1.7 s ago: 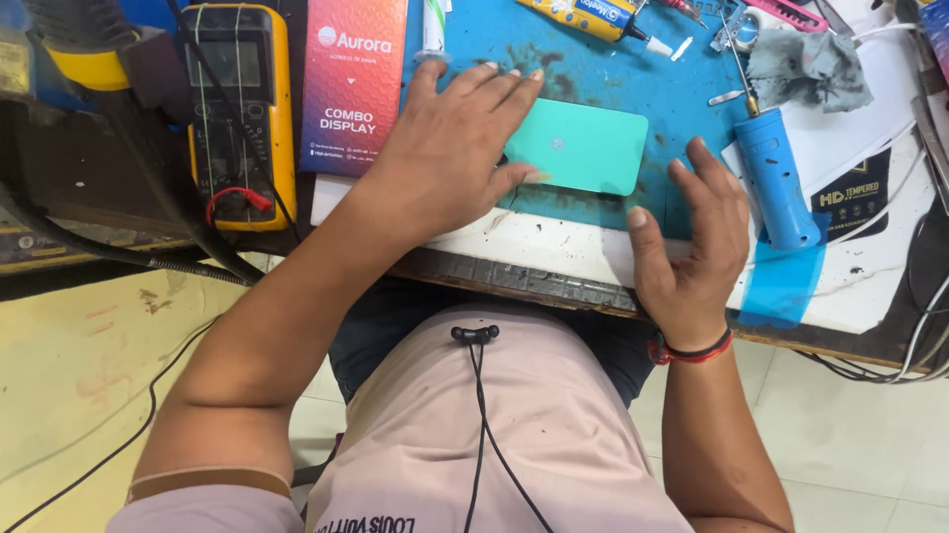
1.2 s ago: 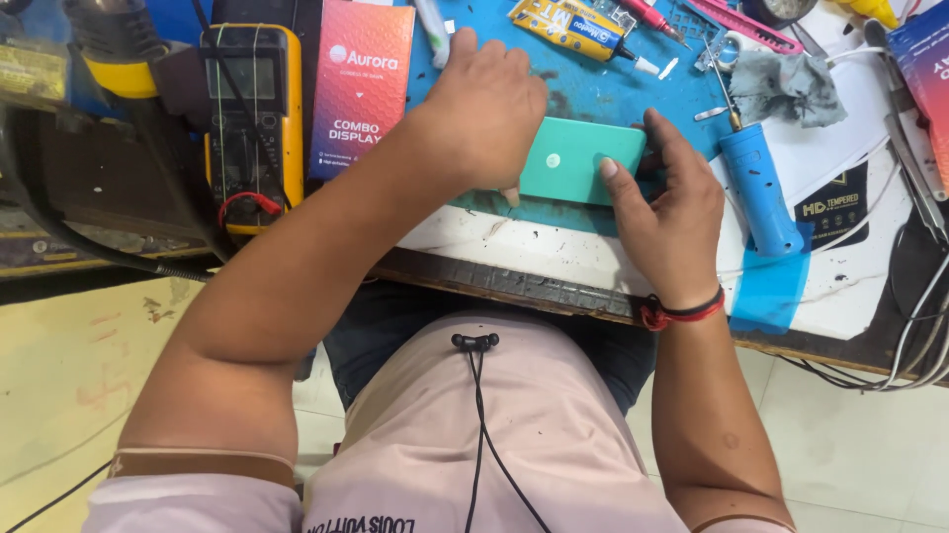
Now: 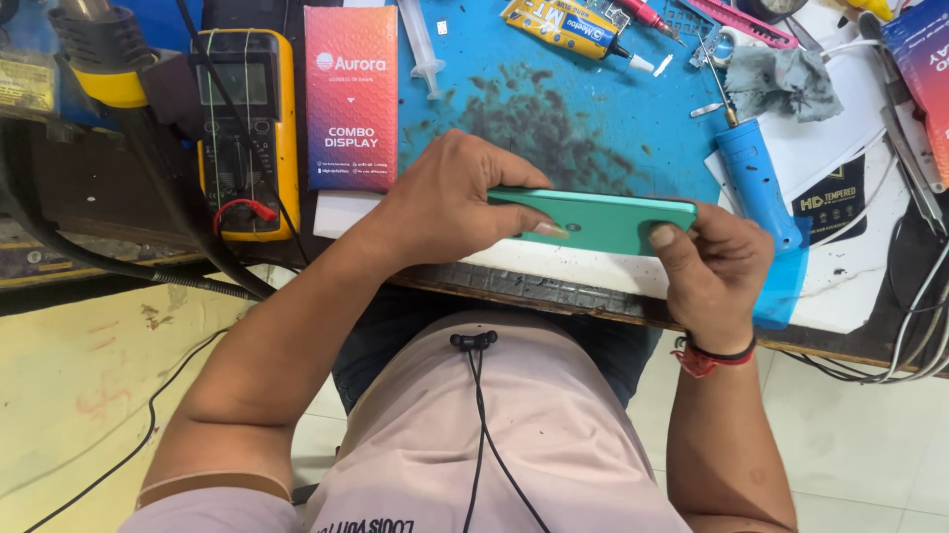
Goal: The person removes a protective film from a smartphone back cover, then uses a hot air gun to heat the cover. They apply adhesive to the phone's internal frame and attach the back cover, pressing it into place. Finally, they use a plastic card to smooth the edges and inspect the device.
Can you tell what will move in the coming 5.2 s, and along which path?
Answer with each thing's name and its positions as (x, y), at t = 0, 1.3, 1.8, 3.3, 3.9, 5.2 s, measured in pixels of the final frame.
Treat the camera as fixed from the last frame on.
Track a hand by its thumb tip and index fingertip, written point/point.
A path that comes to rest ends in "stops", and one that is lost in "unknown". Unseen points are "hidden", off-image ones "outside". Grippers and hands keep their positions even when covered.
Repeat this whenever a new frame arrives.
teal smartphone: (590, 221) (561, 180) (572, 183) (576, 185) (581, 194) (526, 186)
left hand: (545, 230)/(551, 204) (565, 200)/(596, 141) (553, 235)/(559, 126) (565, 233)/(575, 122) (558, 235)/(559, 154) (541, 178)/(465, 86)
right hand: (669, 227)/(667, 213) (651, 241)/(679, 217) (651, 210)/(678, 180) (655, 203)/(687, 190) (580, 245)/(591, 144) (603, 235)/(598, 179)

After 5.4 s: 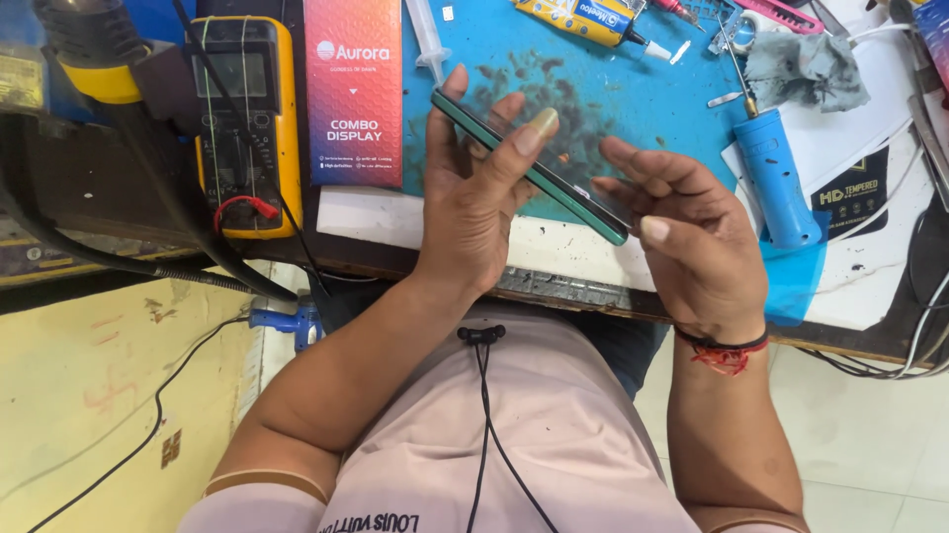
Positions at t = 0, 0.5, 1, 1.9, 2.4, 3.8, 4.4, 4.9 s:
teal smartphone: (534, 166) (542, 165) (535, 164) (544, 159) (526, 144) (528, 149) stops
pink utility knife: (777, 13) (777, 13) (777, 13) (776, 9) hidden (652, 173) (670, 173) (662, 190)
left hand: (529, 139)/(464, 71) (519, 130)/(483, 94) (515, 132)/(472, 88) (567, 147)/(552, 65) (552, 134)/(536, 46) (561, 145)/(545, 49) (573, 144)/(558, 53) (572, 142)/(557, 51)
right hand: (651, 222)/(642, 161) (674, 184)/(664, 157) (669, 186)/(661, 160) (819, 38)/(828, 22) (909, 22)/(904, 4) (603, 222)/(613, 212) (611, 197)/(617, 182) (607, 226)/(612, 212)

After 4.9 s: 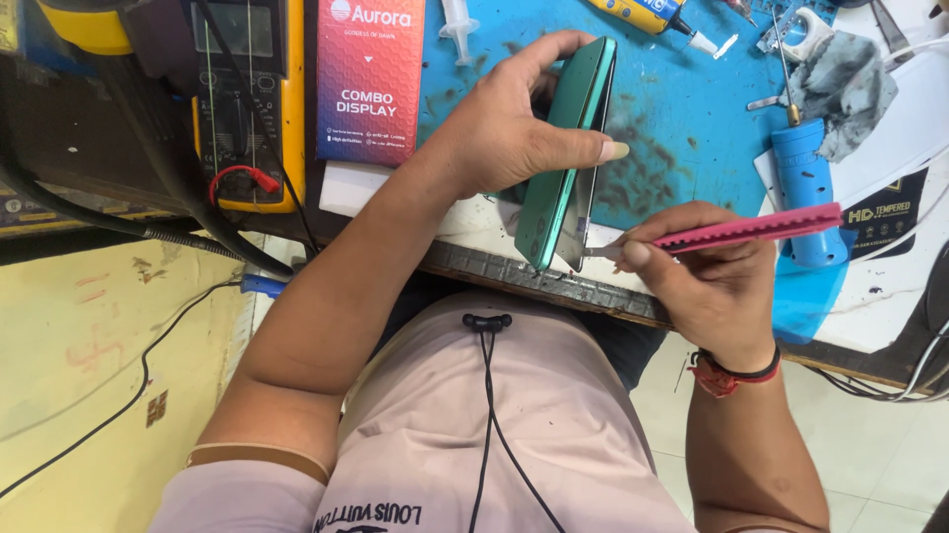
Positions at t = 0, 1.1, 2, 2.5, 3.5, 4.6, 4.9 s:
teal smartphone: (566, 154) (569, 153) (570, 155) (569, 155) (561, 159) (538, 202) (539, 201)
pink utility knife: (727, 232) (626, 347) (645, 357) (627, 339) (739, 191) (760, 166) (760, 166)
left hand: (611, 154)/(601, 49) (616, 151)/(609, 57) (616, 154)/(607, 61) (617, 155)/(607, 59) (608, 160)/(593, 48) (532, 295)/(528, 85) (529, 267)/(555, 116)
right hand: (636, 246)/(643, 232) (602, 271)/(592, 265) (617, 268)/(613, 270) (605, 264)/(595, 264) (689, 210)/(710, 220) (550, 318)/(590, 237) (548, 317)/(583, 236)

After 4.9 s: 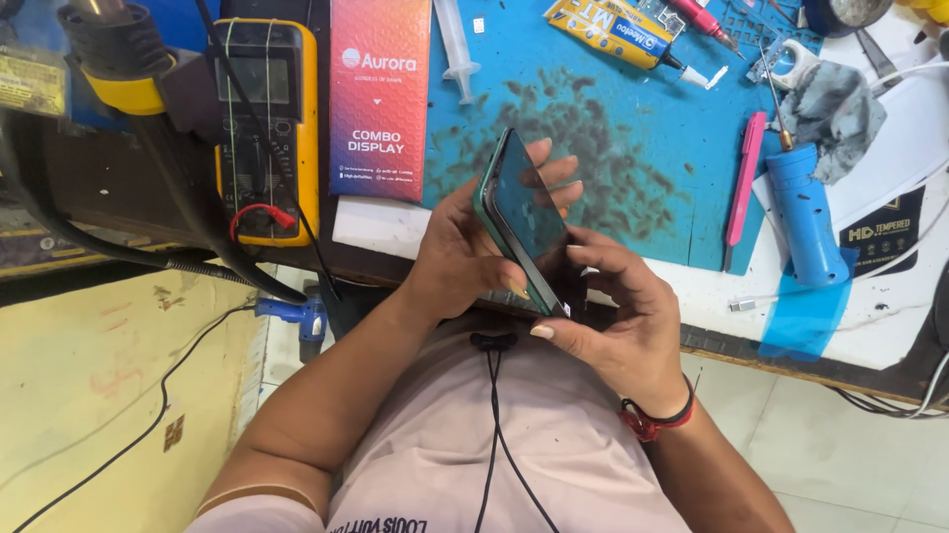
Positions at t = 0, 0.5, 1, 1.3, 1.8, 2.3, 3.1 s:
teal smartphone: (526, 222) (501, 223) (494, 227) (488, 225) (474, 255) (486, 273) (508, 294)
yellow adhesive tube: (617, 31) (617, 31) (617, 31) (617, 31) (585, 25) (764, 102) (763, 438)
left hand: (515, 284)/(538, 143) (503, 274)/(515, 145) (479, 277)/(511, 143) (478, 269)/(504, 141) (455, 279)/(503, 169) (452, 288)/(534, 195) (484, 318)/(558, 225)
right hand: (541, 331)/(571, 253) (524, 344)/(555, 249) (526, 335)/(563, 255) (528, 336)/(563, 254) (593, 54)/outside (835, 102)/(765, 76) (757, 487)/(738, 499)

